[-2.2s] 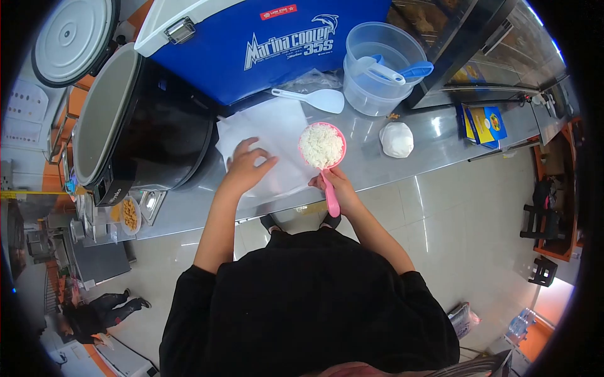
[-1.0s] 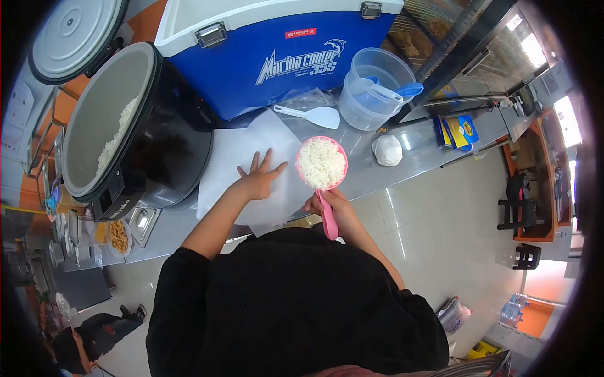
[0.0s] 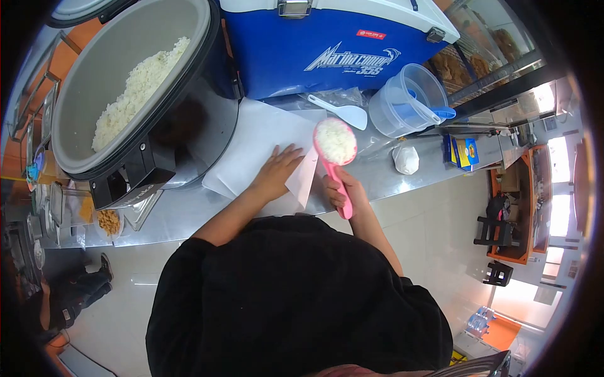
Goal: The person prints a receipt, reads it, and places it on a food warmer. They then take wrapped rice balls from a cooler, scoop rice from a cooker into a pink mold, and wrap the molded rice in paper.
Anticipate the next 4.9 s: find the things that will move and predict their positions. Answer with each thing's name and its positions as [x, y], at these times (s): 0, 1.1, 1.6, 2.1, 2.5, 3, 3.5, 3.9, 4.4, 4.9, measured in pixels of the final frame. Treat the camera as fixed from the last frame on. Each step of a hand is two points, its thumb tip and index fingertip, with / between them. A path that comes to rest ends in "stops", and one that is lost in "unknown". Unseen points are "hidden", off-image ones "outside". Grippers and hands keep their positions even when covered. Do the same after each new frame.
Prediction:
pink rice mold scoop: [335, 158] [296, 162] [295, 163] [335, 149] [379, 156] [403, 149] stops
white wrapping paper sheet: [281, 166] [296, 168] [300, 168] [300, 168] [303, 163] [301, 157] [299, 155] [299, 156] [302, 160] [302, 163]
molded portion of white rice: [335, 141] hidden hidden [307, 158] stops
left hand: [296, 182]/[305, 158] [274, 162]/[271, 140] [273, 161]/[271, 140] [278, 162]/[280, 146] [300, 176]/[305, 166] [294, 151]/[296, 145] [290, 154]/[291, 147] [286, 159]/[287, 151] [313, 193]/[322, 189] [310, 197]/[320, 195]
right hand: [339, 166]/[331, 169] [331, 173]/[313, 153] [326, 176]/[312, 152] [346, 151]/[349, 125] [380, 159]/[387, 145] [334, 171]/[341, 169] [329, 160]/[331, 154] [338, 153]/[339, 147] [360, 154]/[361, 145] [360, 168]/[363, 155]

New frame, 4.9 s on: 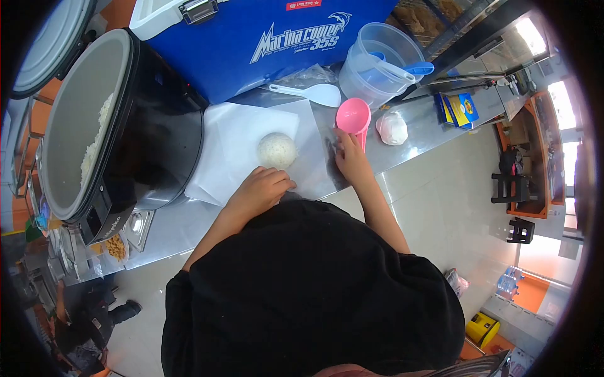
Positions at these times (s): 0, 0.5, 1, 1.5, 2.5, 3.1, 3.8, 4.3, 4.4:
white wrapping paper sheet: [278, 156] [278, 153] [279, 152] [273, 151] [272, 139] [274, 149] [284, 155] stops
left hand: [282, 192]/[292, 189] [276, 184]/[284, 184] [280, 176]/[286, 168] [237, 161]/[239, 164] [251, 125]/[247, 113] [259, 143]/[266, 136] [252, 167]/[260, 160] [258, 175]/[261, 167] [257, 170]/[258, 160]
right hand: [336, 150]/[337, 135] [339, 117]/[335, 102] [312, 155]/[307, 143] [317, 133]/[323, 140] [283, 162]/[275, 144] [294, 148]/[282, 136] [309, 152]/[302, 143] [313, 160]/[306, 151] [310, 155]/[305, 143]

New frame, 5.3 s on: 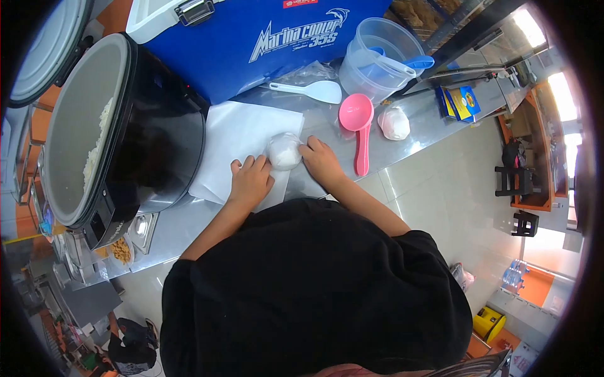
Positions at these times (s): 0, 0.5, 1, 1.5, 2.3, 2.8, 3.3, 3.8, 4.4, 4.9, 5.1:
pink rice mold scoop: [359, 123] [359, 123] [359, 123] [359, 123] [359, 123] [359, 123] [359, 123] [372, 105] [85, 73] [115, 127] [127, 142]
white wrapping paper sheet: [284, 152] [281, 151] [281, 162] [291, 169] [348, 165] [420, 120] stops
stack of white paper sheets: [243, 151] [243, 151] [243, 151] [243, 151] [243, 151] [270, 146] [270, 147] [257, 161] [257, 161] hidden hidden
left hand: [266, 173]/[269, 168] [261, 163]/[261, 149] [269, 183]/[260, 156] [289, 182]/[280, 148] [289, 192]/[287, 151] [295, 161]/[279, 141] [287, 160]/[280, 145] [228, 217]/[241, 187] [121, 356]/[143, 360] [111, 257]/[108, 250] [117, 258]/[112, 250]
right hand: [306, 157]/[304, 153] [304, 156]/[302, 148] [294, 161]/[295, 156] [318, 162]/[317, 153] [352, 166]/[358, 150] [429, 110]/[441, 108] [364, 145]/[372, 139] [369, 121]/[363, 122] [63, 93]/[68, 67] [106, 110]/[104, 110] [120, 126]/[122, 124]

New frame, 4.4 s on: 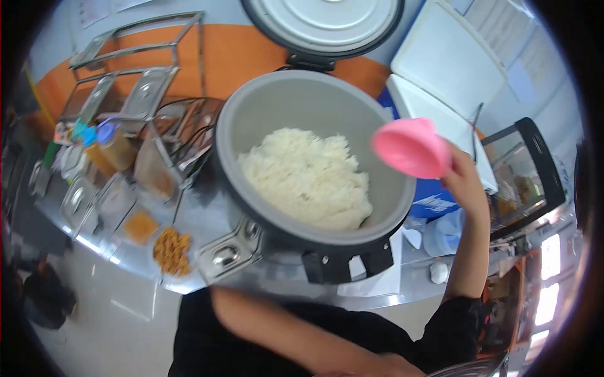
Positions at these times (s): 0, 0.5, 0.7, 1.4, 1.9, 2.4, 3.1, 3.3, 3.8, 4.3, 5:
pink rice mold scoop: [413, 148] [319, 170] [317, 191] [347, 181] [313, 213] [377, 191] [320, 127] [302, 163] [277, 187] [292, 198] [305, 166]
left hand: outside [332, 298]/[346, 290] [332, 301]/[345, 292] [331, 301]/[343, 291] [330, 305]/[342, 295] [335, 301]/[345, 291] [321, 303]/[334, 297] [269, 290]/[276, 291] [277, 271]/[283, 262] [260, 289]/[261, 272] [275, 269]/[276, 265]
right hand: [434, 162]/[429, 139] [344, 157]/[326, 149] [338, 179]/[325, 174] [374, 156]/[343, 143] [342, 199]/[318, 188] [385, 156]/[364, 160] [344, 119]/[325, 107] [326, 155]/[314, 147] [300, 189]/[294, 180] [336, 200]/[319, 186] [329, 164]/[318, 153]

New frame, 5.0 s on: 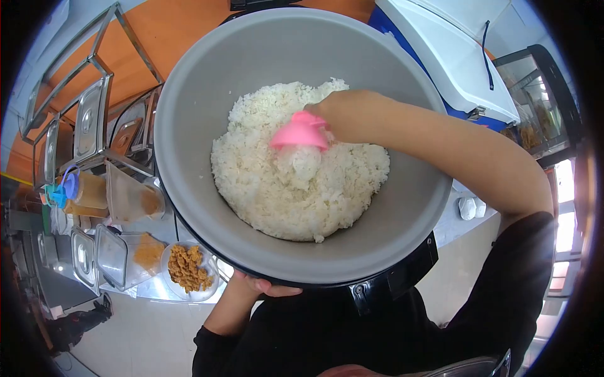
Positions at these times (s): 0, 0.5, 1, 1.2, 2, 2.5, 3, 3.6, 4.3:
pink rice mold scoop: [301, 133] [286, 203] [277, 208] [286, 218] [249, 139] [367, 76] [482, 200] [414, 202] [437, 200]
molded portion of white rice: hidden [293, 229] [289, 231] [292, 243] [237, 116] [274, 36] [451, 156] [419, 181] [391, 200]
right hand: [333, 127]/[314, 113] [340, 201]/[316, 177] [331, 210]/[313, 185] [352, 223]/[328, 193] [275, 154]/[269, 164] [395, 112]/[381, 112] [485, 213]/[476, 212] [423, 224]/[421, 203] [439, 217]/[446, 195]

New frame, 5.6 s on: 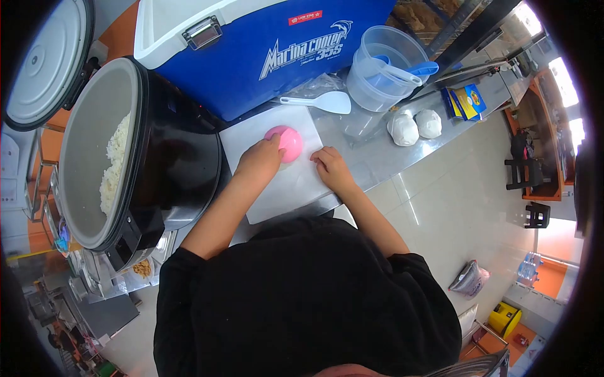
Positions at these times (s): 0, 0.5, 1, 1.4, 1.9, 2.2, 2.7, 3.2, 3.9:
pink rice mold scoop: [285, 144] [277, 154] [274, 154] [247, 156] [236, 170] [229, 185] [227, 191] stops
stack of white paper sheets: [277, 165] [277, 165] [277, 165] [277, 165] [277, 165] [277, 165] [277, 165] [296, 163] [297, 165]
left hand: [282, 151]/[273, 144] [270, 169]/[261, 165] [268, 169]/[258, 165] [243, 180]/[234, 174] [238, 197]/[229, 185] [234, 209]/[229, 197] [287, 216]/[286, 201] [280, 203]/[283, 201] [289, 206]/[287, 202]
right hand: [319, 163]/[315, 160] [298, 132]/[291, 119] [295, 132]/[288, 117] [322, 136]/[317, 119] [330, 199]/[326, 187] [332, 202]/[331, 193] [331, 166]/[324, 149] [343, 177]/[342, 165] [344, 191]/[343, 187]

